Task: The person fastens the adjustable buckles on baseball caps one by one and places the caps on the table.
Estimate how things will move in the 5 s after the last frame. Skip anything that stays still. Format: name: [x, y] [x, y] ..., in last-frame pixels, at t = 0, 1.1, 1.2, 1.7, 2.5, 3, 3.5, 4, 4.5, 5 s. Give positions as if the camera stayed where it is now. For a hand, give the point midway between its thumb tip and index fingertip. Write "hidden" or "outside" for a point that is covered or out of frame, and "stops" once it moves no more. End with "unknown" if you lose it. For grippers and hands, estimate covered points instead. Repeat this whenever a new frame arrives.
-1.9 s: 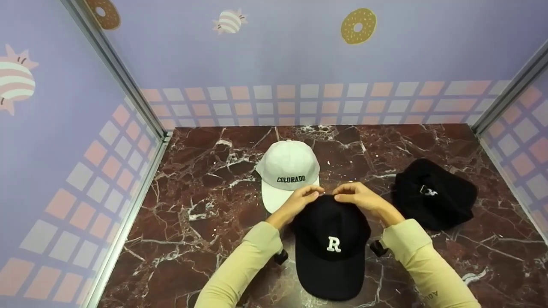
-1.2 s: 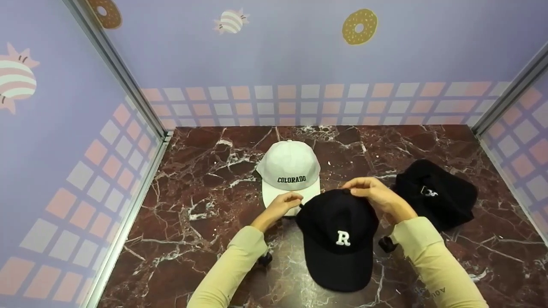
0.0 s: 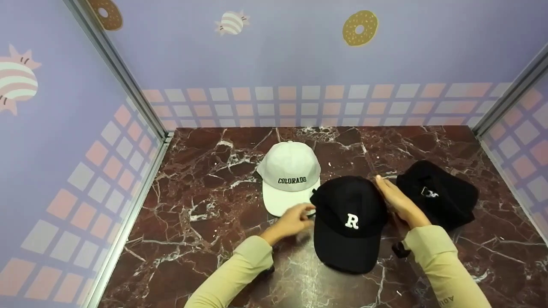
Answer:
black baseball cap with white R: [349, 223] [356, 211] [356, 209] [351, 198] [347, 191] [336, 182] [321, 173] [319, 171] stops
white Colorado baseball cap: [289, 177] [289, 177] [289, 177] [287, 175] [284, 173] [273, 170] [260, 167] stops
left hand: [311, 211] [329, 229] [329, 227] [323, 216] [326, 211] [317, 203] [304, 194] [303, 201] [302, 194] [305, 191]
right hand: [372, 175] [379, 181] [379, 179] [378, 171] [364, 186] [348, 183] [333, 180] [358, 163] [406, 168] [400, 186]

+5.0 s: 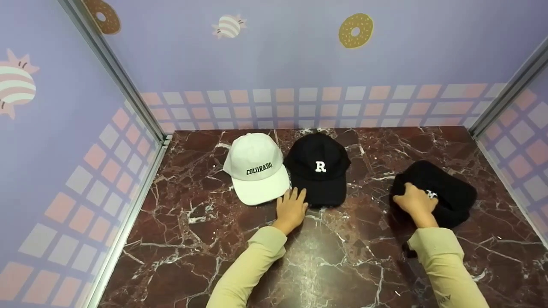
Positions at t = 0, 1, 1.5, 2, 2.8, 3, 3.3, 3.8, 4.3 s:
black baseball cap with small white emblem: [434, 194] [395, 194] [382, 194] [378, 194] [365, 191] [365, 191] [362, 194] stops
left hand: [303, 192] [302, 190] [301, 192] [298, 192] [291, 189] [300, 189] [323, 196] [332, 202] [323, 197]
right hand: [397, 187] [358, 193] [343, 200] [338, 202] [326, 200] [327, 197] [342, 187] [355, 198] [360, 190]

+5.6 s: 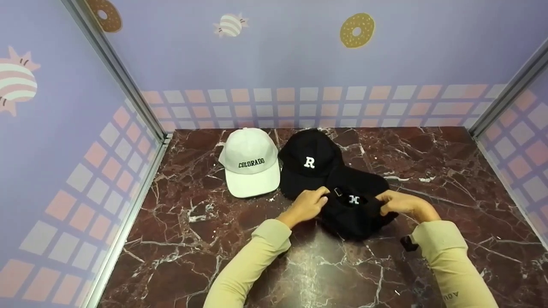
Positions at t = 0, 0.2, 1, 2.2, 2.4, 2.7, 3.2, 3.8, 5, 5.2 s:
left hand: [325, 192] [324, 192] [331, 203] stops
right hand: [376, 212] [376, 211] [356, 205] [348, 186] [348, 183] [349, 181] [351, 176] [349, 178] [342, 203] [340, 204]

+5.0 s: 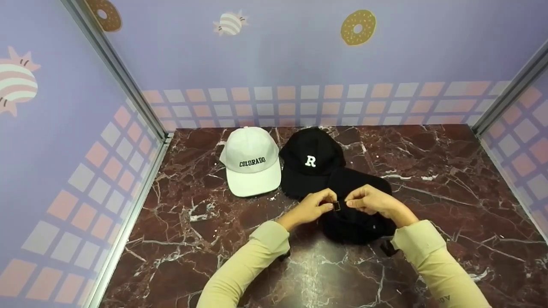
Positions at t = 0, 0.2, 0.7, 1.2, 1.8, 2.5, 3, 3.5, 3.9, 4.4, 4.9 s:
left hand: [331, 201] [331, 202] [331, 201] [329, 202] [329, 202] [322, 198] [326, 202] [323, 202] [323, 203] [318, 203] [314, 203]
right hand: [343, 202] [342, 203] [337, 203] [349, 200] [342, 205] [345, 202] [329, 203] [330, 204] [332, 207] [338, 208] [342, 210]

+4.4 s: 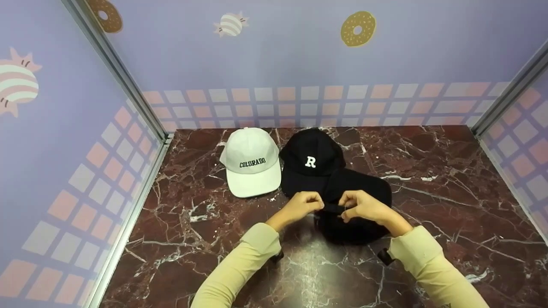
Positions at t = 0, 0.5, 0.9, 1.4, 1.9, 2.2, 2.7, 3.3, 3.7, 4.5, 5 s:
left hand: [318, 203] [314, 203] [313, 200] [312, 196] [311, 197] [310, 197] [311, 198] [316, 196] [325, 195] [335, 205] [335, 209]
right hand: [338, 208] [342, 210] [344, 211] [346, 219] [350, 217] [352, 217] [357, 220] [344, 194] [331, 195] [335, 198] [340, 202]

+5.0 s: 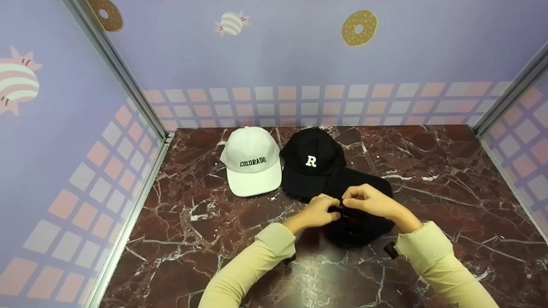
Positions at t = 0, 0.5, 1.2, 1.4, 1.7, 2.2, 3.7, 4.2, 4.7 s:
right hand: [341, 201] [346, 209] [344, 210] [343, 209] [341, 208] [341, 207] [335, 209] stops

